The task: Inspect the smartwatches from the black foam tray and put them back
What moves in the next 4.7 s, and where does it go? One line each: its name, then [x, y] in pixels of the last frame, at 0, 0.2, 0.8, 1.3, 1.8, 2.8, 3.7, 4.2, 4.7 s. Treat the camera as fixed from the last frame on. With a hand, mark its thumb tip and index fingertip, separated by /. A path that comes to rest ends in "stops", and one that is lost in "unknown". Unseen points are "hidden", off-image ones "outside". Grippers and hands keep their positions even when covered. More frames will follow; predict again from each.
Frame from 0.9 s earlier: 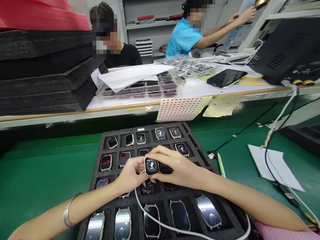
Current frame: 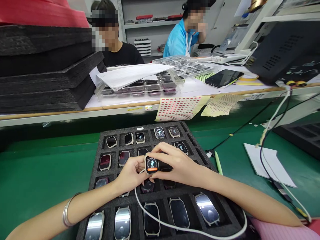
black charging dock with white cable: hidden hidden [130, 158] [129, 159] hidden hidden hidden [116, 172] [111, 170]
silver smartwatch: [152, 164] [153, 164] hidden hidden hidden hidden [163, 149] stops
silver smartwatch: hidden hidden hidden [141, 150] [125, 158] [129, 169] [128, 177] [139, 155] [138, 155]
silver smartwatch: [142, 153] [142, 153] [142, 153] [142, 153] [142, 153] [142, 153] [142, 153] [142, 153] [122, 153]
left hand: [159, 174]/[157, 168] [159, 172]/[156, 168] [137, 165]/[137, 161] [134, 166]/[135, 163] [133, 166]/[133, 161] [138, 176]/[138, 167] [138, 181]/[137, 170] [121, 181]/[123, 174] [117, 177]/[119, 171]
right hand: [153, 175]/[147, 158] [156, 171]/[148, 155] [149, 158]/[147, 152] [143, 156]/[141, 146] [129, 166]/[124, 154] [133, 181]/[126, 162] [132, 184]/[126, 167] [134, 160]/[130, 150] [123, 161]/[120, 151]

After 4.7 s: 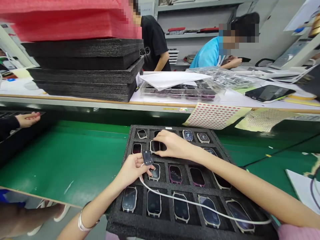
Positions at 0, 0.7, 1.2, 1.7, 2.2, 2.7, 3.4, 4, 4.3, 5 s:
black charging dock with white cable: [147, 158] hidden hidden hidden hidden [136, 171] [129, 165] [131, 167] hidden hidden
silver smartwatch: [157, 146] [148, 162] [146, 165] [147, 166] [147, 167] [155, 150] [154, 150] stops
silver smartwatch: [137, 149] [137, 149] [137, 149] [137, 149] [137, 149] [137, 149] [135, 145] [136, 150] [130, 169] [126, 175]
left hand: [155, 164]/[153, 161] [154, 169]/[152, 163] [154, 173]/[152, 167] [154, 174]/[153, 168] [153, 174]/[153, 168] [143, 178]/[143, 174] [135, 170]/[134, 167] [138, 173]/[138, 168] [138, 176]/[139, 169] [138, 181]/[136, 174]
right hand: [157, 154]/[155, 144] [150, 170]/[143, 158] [149, 172]/[143, 161] [149, 175]/[143, 161] [149, 176]/[144, 162] [153, 153]/[150, 143] [136, 148]/[132, 148] [137, 160]/[130, 148] [133, 179]/[124, 168] [130, 184]/[122, 173]

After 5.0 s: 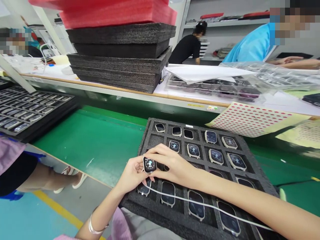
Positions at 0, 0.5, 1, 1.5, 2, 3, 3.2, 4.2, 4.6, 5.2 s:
black charging dock with white cable: hidden hidden [147, 164] [146, 168] hidden hidden hidden hidden [143, 171] [159, 170]
silver smartwatch: [150, 164] [151, 163] [159, 142] stops
purple smartwatch: hidden hidden hidden [151, 159] [153, 178] [152, 177] [150, 182] [153, 181] [155, 154] [155, 162]
left hand: [158, 173]/[155, 166] [159, 172]/[156, 165] [155, 172]/[154, 167] [153, 177]/[152, 173] [163, 183]/[160, 174] [162, 187]/[159, 177] [161, 193]/[159, 184] [160, 188]/[158, 179] [152, 177]/[151, 172] [170, 180]/[167, 173]
right hand: [151, 174]/[144, 162] [152, 175]/[146, 159] [158, 149]/[154, 138] [152, 162]/[152, 157] [158, 186]/[150, 172] [158, 187]/[148, 175] [158, 189]/[147, 175] [155, 190]/[150, 175] [155, 165]/[150, 150] [171, 171]/[173, 168]

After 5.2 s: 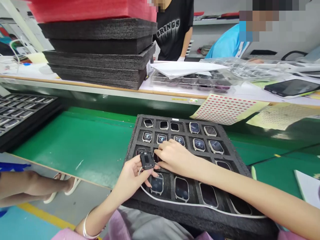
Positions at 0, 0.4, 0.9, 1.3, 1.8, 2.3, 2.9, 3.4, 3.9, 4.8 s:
black charging dock with white cable: [147, 161] [149, 164] hidden hidden hidden hidden hidden hidden hidden [164, 169]
silver smartwatch: [158, 157] [158, 158] [150, 167] [149, 168] [150, 167] [148, 169] [148, 168] [149, 170] [149, 171] [164, 156]
left hand: [156, 168]/[155, 163] [159, 172]/[157, 167] [160, 176]/[157, 167] [159, 178]/[157, 173] [154, 171]/[155, 171] [151, 169]/[152, 178] [154, 170]/[151, 174] [157, 173]/[153, 173] [157, 174]/[153, 175] [171, 180]/[170, 171]
right hand: [159, 161]/[161, 157] [160, 164]/[156, 154] [153, 175]/[146, 162] [153, 177]/[144, 163] [155, 176]/[145, 162] [151, 182]/[144, 159] [151, 180]/[143, 159] [153, 179]/[144, 161] [152, 179]/[145, 163] [185, 176]/[179, 163]

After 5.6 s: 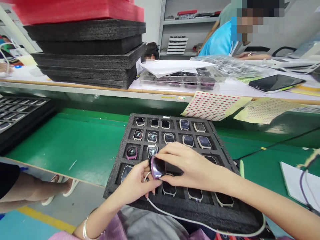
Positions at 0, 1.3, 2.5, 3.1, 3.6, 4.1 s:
purple smartwatch: [158, 167] [152, 171] [171, 158] stops
purple smartwatch: [186, 158] [186, 158] [196, 163] [170, 176] [171, 180] [171, 182]
left hand: [164, 181]/[162, 168] [157, 173]/[160, 167] [187, 199]/[184, 183] [179, 179]/[176, 171] unknown
right hand: [164, 173]/[157, 161] [154, 182]/[148, 163] [196, 173]/[191, 156] [176, 183]/[166, 169] [174, 191]/[165, 169] [173, 194]/[167, 170]

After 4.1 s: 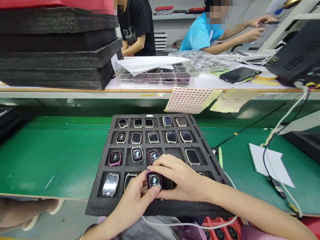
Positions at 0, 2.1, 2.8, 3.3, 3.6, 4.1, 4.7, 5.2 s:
black charging dock with white cable: hidden [155, 173] hidden hidden hidden [155, 180] [147, 178] [145, 181]
purple smartwatch: [154, 181] [176, 155] stops
silver smartwatch: [193, 157] [192, 154] [154, 178] [154, 182] [154, 182] [197, 154] [192, 169] [192, 169]
left hand: [160, 185]/[162, 178] [167, 200]/[164, 177] [161, 185]/[163, 178] [161, 187]/[164, 179] [162, 184]/[165, 177] [166, 197]/[163, 186] [158, 195]/[152, 184] [158, 203]/[150, 190]
right hand: [156, 194]/[149, 170] [190, 168]/[187, 153] [158, 191]/[150, 171] [159, 191]/[149, 173] [160, 192]/[150, 173] [196, 164]/[189, 148] [202, 193]/[193, 177] [199, 199]/[199, 176]

